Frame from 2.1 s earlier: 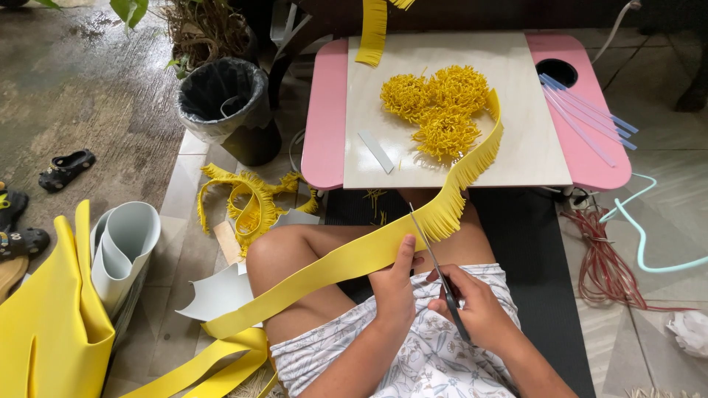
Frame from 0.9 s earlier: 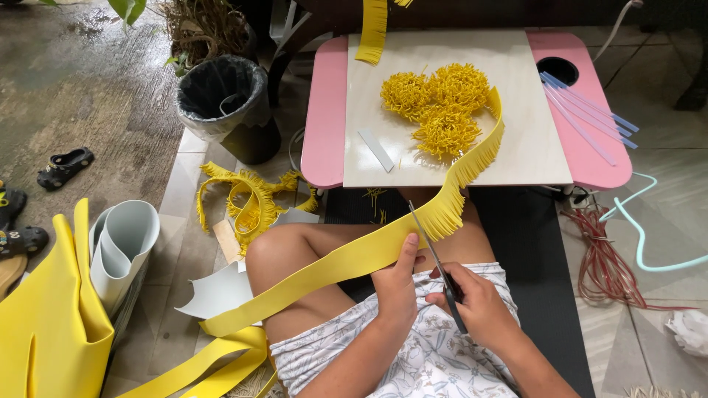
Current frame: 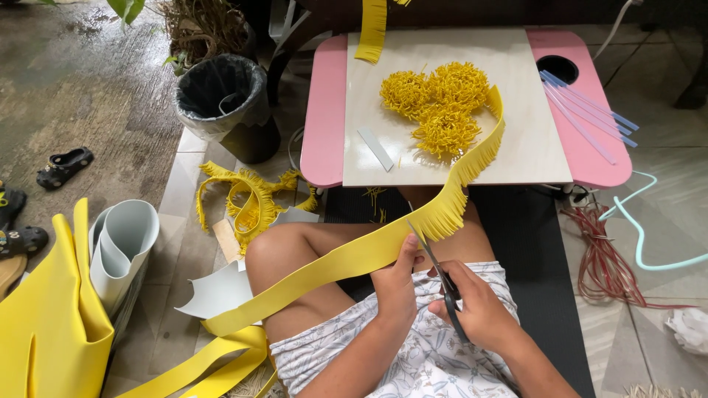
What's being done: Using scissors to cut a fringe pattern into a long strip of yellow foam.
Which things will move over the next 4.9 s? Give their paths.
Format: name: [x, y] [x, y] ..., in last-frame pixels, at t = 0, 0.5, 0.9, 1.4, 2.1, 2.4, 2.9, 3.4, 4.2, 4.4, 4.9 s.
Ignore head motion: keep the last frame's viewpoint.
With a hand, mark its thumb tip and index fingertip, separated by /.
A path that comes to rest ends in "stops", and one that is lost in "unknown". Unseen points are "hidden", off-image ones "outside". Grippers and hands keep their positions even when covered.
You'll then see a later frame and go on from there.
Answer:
long yellow foam strip: [370, 251] [369, 249] [382, 257] [385, 259] [385, 258] [378, 254] [373, 251] stops
black-handled scissors: [440, 276] [441, 273] [449, 266] [451, 267] [449, 265] [443, 270] stops
left hand: [412, 239]/[411, 236] [405, 241]/[405, 237] [425, 252]/[424, 248] [427, 254]/[428, 250] [428, 254]/[427, 251] [418, 246]/[419, 244] [412, 243]/[411, 238] stops
right hand: [428, 306]/[431, 275] [426, 299]/[430, 283] [451, 292]/[430, 271] [446, 288]/[431, 271] [443, 286]/[431, 268] [450, 296]/[425, 276] [435, 298]/[425, 282] [439, 302]/[425, 282] [426, 302]/[427, 282] stops

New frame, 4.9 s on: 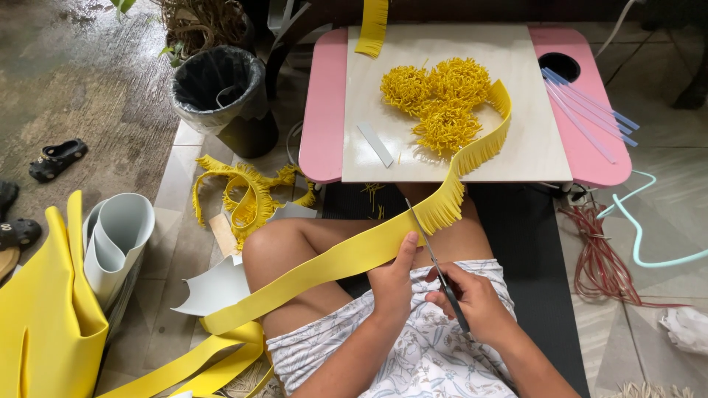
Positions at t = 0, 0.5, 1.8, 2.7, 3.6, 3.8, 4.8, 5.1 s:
long yellow foam strip: [373, 248] [373, 245] [374, 245] [375, 245] [375, 245] [376, 244] [391, 257] [394, 259]
left hand: [412, 240]/[410, 235] [414, 238]/[410, 236] [412, 239]/[409, 235] [415, 240]/[412, 235] [415, 240]/[412, 234] [415, 239]/[411, 233] [430, 252]/[431, 254] [432, 254]/[433, 256]
right hand: [424, 300]/[427, 283] [425, 300]/[428, 284] [429, 299]/[428, 282] [425, 298]/[428, 280] [431, 306]/[427, 279] [424, 298]/[430, 282] [444, 289]/[430, 267] [445, 289]/[430, 266]

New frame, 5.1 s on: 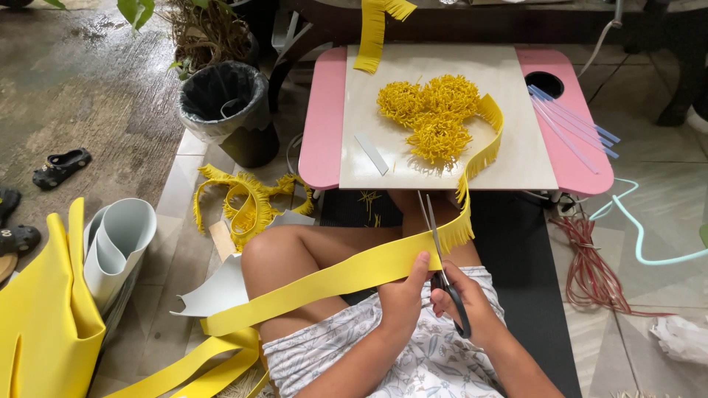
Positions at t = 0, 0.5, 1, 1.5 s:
long yellow foam strip: [387, 262] [389, 263] [393, 273] [398, 279]
black-handled scissors: [442, 271] [443, 274] [442, 283] [447, 289]
left hand: [423, 258]/[424, 259] [427, 264]/[428, 268] [432, 275]/[432, 281] [441, 286]/[443, 300]
right hand: [436, 291]/[423, 270] [431, 295]/[427, 268] [438, 309]/[426, 284] [445, 311]/[429, 290]

